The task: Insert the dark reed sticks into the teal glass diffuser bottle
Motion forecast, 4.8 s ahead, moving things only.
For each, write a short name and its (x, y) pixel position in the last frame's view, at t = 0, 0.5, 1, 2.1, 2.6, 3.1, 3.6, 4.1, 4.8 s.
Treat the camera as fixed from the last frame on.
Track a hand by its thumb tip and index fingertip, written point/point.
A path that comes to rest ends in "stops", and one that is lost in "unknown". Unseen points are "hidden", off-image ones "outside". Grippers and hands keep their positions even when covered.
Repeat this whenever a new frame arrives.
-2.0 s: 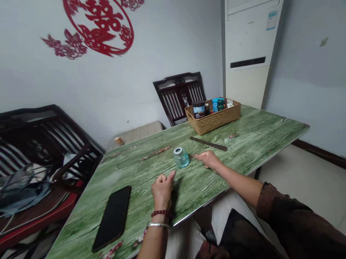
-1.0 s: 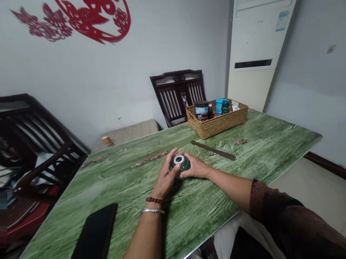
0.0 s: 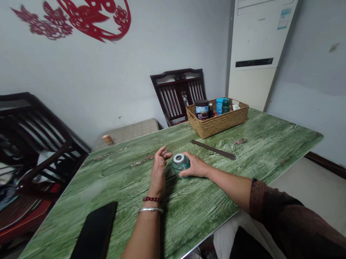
silver ring bottle cap: (178, 158) (178, 158) (179, 158) hidden hidden (151, 173) stops
dark reed stick: hidden hidden hidden hidden hidden hidden hidden (196, 131) (170, 139)
left hand: (160, 156)/(165, 147) (164, 157)/(165, 146) (176, 161)/(168, 146) unknown
right hand: (179, 177)/(178, 158) (179, 177)/(178, 157) (179, 177)/(178, 158) (179, 177)/(178, 158) (179, 178)/(178, 157) (206, 147)/(206, 140) (211, 149)/(209, 149) (194, 131)/(196, 131) (177, 140)/(179, 140)

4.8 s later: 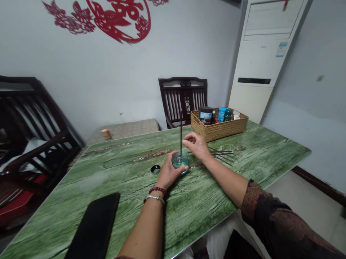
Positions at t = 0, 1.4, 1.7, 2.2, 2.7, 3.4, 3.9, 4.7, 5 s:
dark reed stick: hidden hidden hidden (210, 134) (183, 138) (168, 141) stops
dark reed stick: hidden hidden hidden hidden hidden hidden hidden (202, 134) (190, 130)
left hand: (188, 166)/(179, 153) (186, 165)/(178, 153) (186, 165)/(178, 153) (187, 166)/(179, 153) (187, 165)/(180, 153) (187, 166)/(179, 153) (175, 152)/(174, 144) (176, 151)/(178, 150) (176, 152)/(174, 146)
right hand: (185, 139)/(187, 140) (212, 151)/(210, 151) (212, 151)/(210, 150) (206, 129)/(208, 129) (181, 136)/(185, 136) (208, 152)/(207, 153) (209, 155)/(208, 157) (201, 134)/(203, 132) (189, 127)/(192, 127)

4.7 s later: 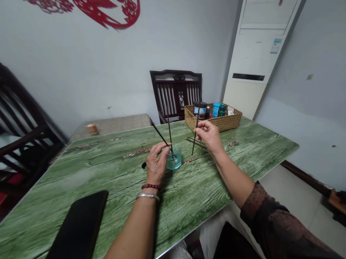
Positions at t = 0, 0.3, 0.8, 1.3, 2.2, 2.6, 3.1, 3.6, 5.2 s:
dark reed stick: (196, 129) (183, 125) (171, 136) (168, 132) (168, 132) (168, 132) hidden hidden hidden
dark reed stick: hidden hidden hidden hidden hidden (208, 129) (186, 121) (172, 133) hidden
left hand: (168, 147)/(170, 145) (168, 147)/(166, 142) (168, 149)/(165, 142) (180, 159)/(171, 143) (180, 158)/(172, 145) (178, 157)/(171, 148) (169, 150)/(167, 150) (167, 149)/(166, 151) (164, 149)/(164, 150)
right hand: (195, 129)/(196, 127) (181, 122)/(185, 122) (171, 139)/(172, 137) (212, 141)/(209, 141) (211, 142)/(209, 143) (209, 134)/(207, 131) (180, 130)/(183, 128) (171, 142)/(172, 140) (205, 142)/(204, 143)

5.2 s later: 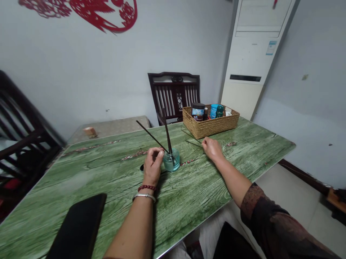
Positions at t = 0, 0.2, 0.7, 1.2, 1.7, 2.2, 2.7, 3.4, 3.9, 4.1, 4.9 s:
teal glass diffuser bottle: (171, 161) (171, 161) (171, 161) (171, 161) (171, 161) (171, 161) (171, 161) (171, 161) (171, 161) (171, 161) (170, 151)
dark reed stick: (197, 140) (200, 132) (174, 130) (173, 128) hidden hidden hidden hidden hidden hidden hidden
dark reed stick: (197, 145) (197, 145) (197, 145) (197, 145) (197, 145) (203, 147) (205, 141) (181, 120) (172, 130) hidden hidden
bunch of dark reed sticks: hidden hidden hidden hidden hidden hidden hidden hidden hidden (167, 135) (162, 127)
left hand: (162, 151)/(162, 152) (162, 151)/(165, 153) (159, 150)/(165, 148) (160, 150)/(166, 147) (161, 150)/(164, 147) (161, 151)/(161, 148) (161, 150)/(162, 149) (162, 151)/(163, 148) (161, 150)/(164, 148) (164, 151)/(163, 147) (176, 150)/(165, 141)
right hand: (203, 143)/(202, 144) (200, 133)/(199, 131) (167, 135)/(173, 135) (168, 136)/(172, 136) (191, 137)/(190, 137) (206, 149)/(206, 148) (207, 143)/(205, 142) (175, 132)/(178, 130) (170, 140)/(171, 139) (170, 148)/(170, 144) (188, 149)/(188, 147)

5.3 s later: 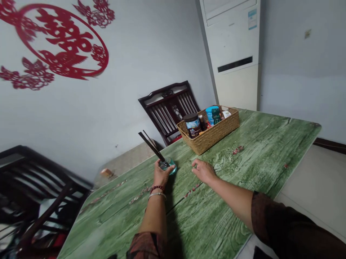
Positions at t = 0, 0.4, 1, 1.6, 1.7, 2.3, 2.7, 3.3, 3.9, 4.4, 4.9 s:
teal glass diffuser bottle: (168, 168) (169, 167) (169, 167) (169, 167) (169, 167) (174, 179) (188, 199) (188, 195) (188, 195) (184, 193) (186, 193)
silver ring bottle cap: (149, 211) (149, 211) (149, 211) (149, 211) (149, 211) (149, 211) (149, 211) (157, 203) (181, 187) (179, 190) (180, 191)
bunch of dark reed sticks: (154, 147) (155, 148) (155, 148) (155, 148) (155, 148) (158, 155) (165, 167) (203, 160) (215, 166) (218, 168) (218, 168)
left hand: (174, 165)/(163, 160) (162, 165)/(153, 163) (151, 195)/(137, 179) (149, 187)/(144, 181) (153, 170)/(145, 169) (178, 177)/(168, 170) (195, 197)/(182, 179) (163, 195)/(164, 191) (186, 188)/(177, 186) (185, 189)/(181, 182) (184, 193)/(183, 180)
right hand: (193, 170)/(192, 167) (194, 170)/(191, 168) (181, 158)/(175, 142) (189, 170)/(186, 161) (187, 166)/(186, 162) (178, 165)/(178, 158) (169, 182)/(168, 179) (204, 162)/(205, 161) (209, 169)/(210, 163) (187, 206)/(182, 186) (184, 207)/(181, 187)

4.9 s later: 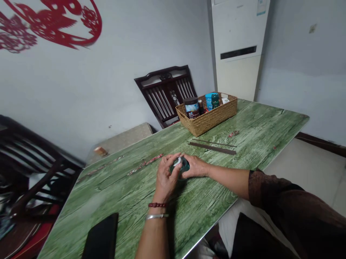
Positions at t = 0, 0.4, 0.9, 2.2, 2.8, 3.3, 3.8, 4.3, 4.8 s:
teal glass diffuser bottle: (182, 165) (181, 166) (180, 167) (180, 168) (179, 168) (177, 165) (174, 167) stops
silver ring bottle cap: (177, 162) (176, 162) (176, 162) (176, 163) (176, 163) (173, 160) (169, 159) stops
left hand: (181, 164)/(180, 154) (179, 163)/(176, 156) (180, 163)/(176, 156) (176, 167)/(176, 158) (180, 167)/(173, 154) (176, 162)/(172, 156) unknown
right hand: (180, 178)/(177, 162) (179, 179)/(177, 162) (178, 180)/(178, 163) (178, 182)/(176, 163) (179, 181)/(177, 163) (174, 177)/(173, 161) (174, 151)/(184, 147) (187, 157)/(202, 160) (184, 160)/(198, 165)

